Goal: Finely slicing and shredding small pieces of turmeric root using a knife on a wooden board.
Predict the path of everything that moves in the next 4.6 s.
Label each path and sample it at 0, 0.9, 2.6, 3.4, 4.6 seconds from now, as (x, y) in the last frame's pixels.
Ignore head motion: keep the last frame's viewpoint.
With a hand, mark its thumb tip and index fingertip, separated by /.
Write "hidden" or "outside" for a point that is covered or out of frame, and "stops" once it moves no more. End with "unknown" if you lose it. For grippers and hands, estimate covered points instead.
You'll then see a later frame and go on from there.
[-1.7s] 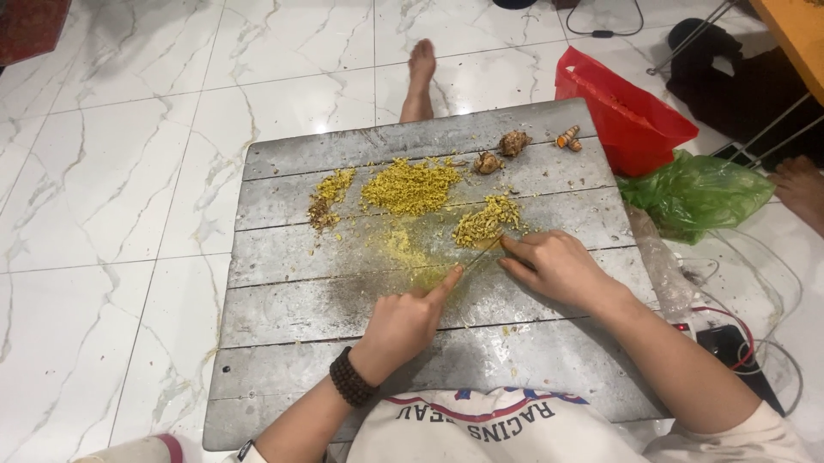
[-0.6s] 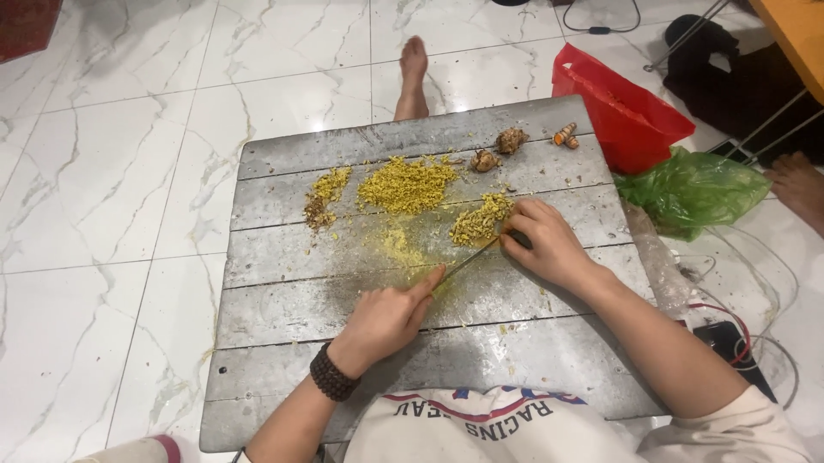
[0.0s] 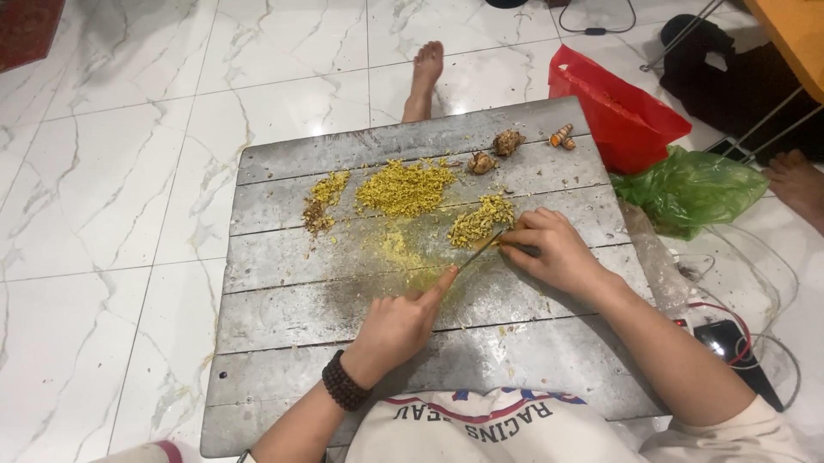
small peeled turmeric piece: (498, 242) (497, 245) (485, 253) (498, 250) (493, 251)

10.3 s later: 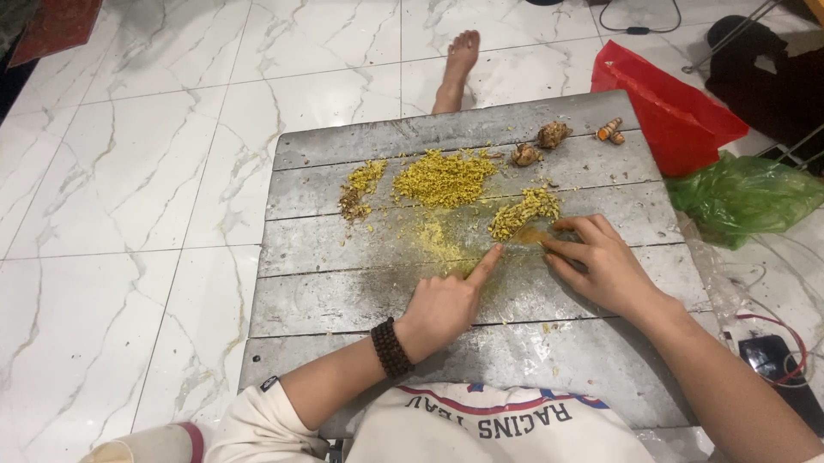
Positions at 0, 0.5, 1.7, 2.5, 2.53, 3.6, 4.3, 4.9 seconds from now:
left hand: (475, 285)/(500, 249) (475, 282)/(501, 247) (474, 286)/(498, 245) (473, 290)/(505, 247) (473, 289)/(505, 248) (476, 283)/(503, 248) (486, 278)/(490, 231) (485, 280)/(499, 252)
right hand: (549, 261)/(544, 247) (543, 270)/(542, 249) (536, 250)/(538, 243) (547, 251)/(550, 243) (545, 253)/(547, 243) (543, 251)/(542, 243) (509, 283)/(500, 272) (543, 258)/(541, 252)

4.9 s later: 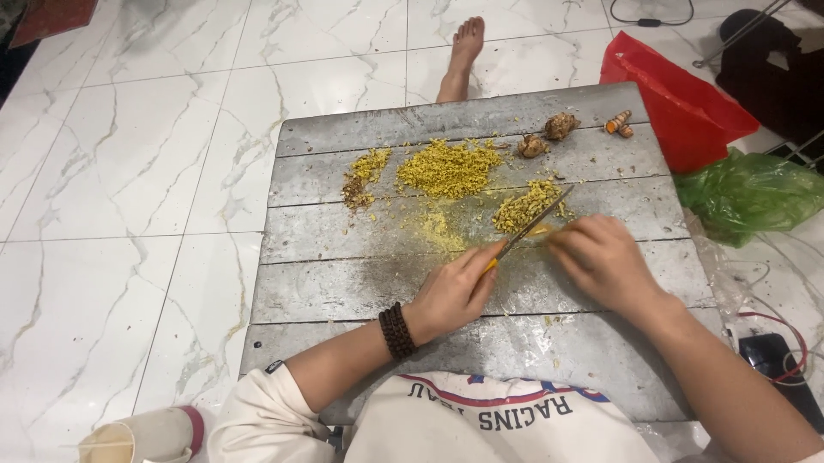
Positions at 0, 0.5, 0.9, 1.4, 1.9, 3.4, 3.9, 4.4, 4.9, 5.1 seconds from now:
left hand: (490, 271)/(505, 242) (490, 271)/(510, 238) (489, 273)/(514, 242) (480, 274)/(506, 243) (478, 278)/(509, 246) (478, 282)/(510, 254) (479, 280)/(516, 254) (476, 278)/(510, 248) (477, 280)/(514, 252) (479, 281)/(518, 255)
right hand: (549, 249)/(546, 243) (542, 256)/(539, 236) (536, 260)/(535, 235) (545, 259)/(543, 235) (555, 257)/(550, 242) stops

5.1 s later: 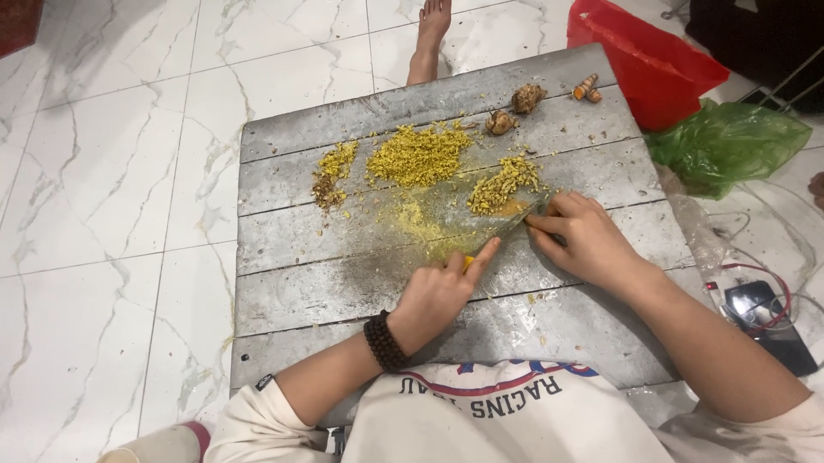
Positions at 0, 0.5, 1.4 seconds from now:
small knife with yellow handle: (502, 233) (494, 233) (473, 225)
left hand: (457, 270)/(493, 240) (455, 272)/(487, 238) (441, 275)/(470, 223)
right hand: (534, 236)/(528, 225) (530, 239)/(525, 225) (543, 220)/(531, 194)

